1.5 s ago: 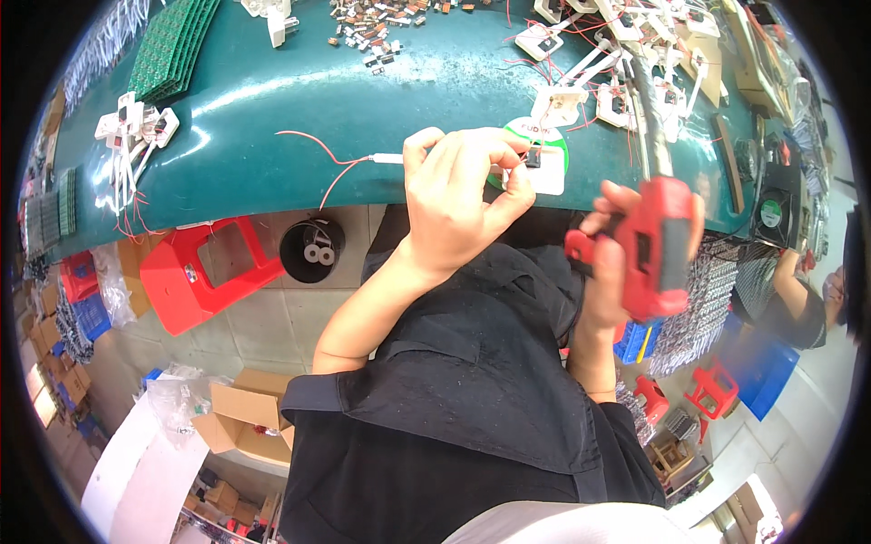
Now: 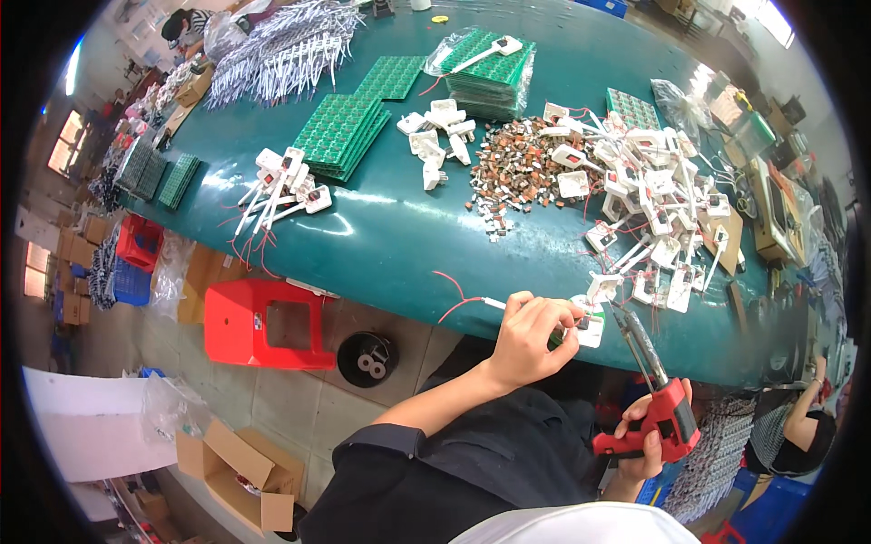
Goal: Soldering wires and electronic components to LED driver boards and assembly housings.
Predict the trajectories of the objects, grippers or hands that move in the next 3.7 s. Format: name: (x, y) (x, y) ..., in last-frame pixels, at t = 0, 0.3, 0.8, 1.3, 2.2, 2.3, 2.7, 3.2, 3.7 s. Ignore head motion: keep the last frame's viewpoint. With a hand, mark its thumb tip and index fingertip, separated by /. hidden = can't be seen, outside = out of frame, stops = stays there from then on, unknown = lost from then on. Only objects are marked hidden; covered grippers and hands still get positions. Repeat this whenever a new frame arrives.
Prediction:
red soldering gun: (667, 403) (676, 413) (662, 425) (657, 420) (668, 406) (668, 406) (661, 412) (664, 410) (676, 414)
right hand: (657, 433)/(685, 373) (663, 447)/(696, 383) (642, 460)/(681, 396) (634, 453)/(675, 392) (657, 438)/(684, 379) (656, 437)/(683, 378) (643, 441)/(681, 386) (643, 441)/(682, 385) (654, 444)/(695, 383)

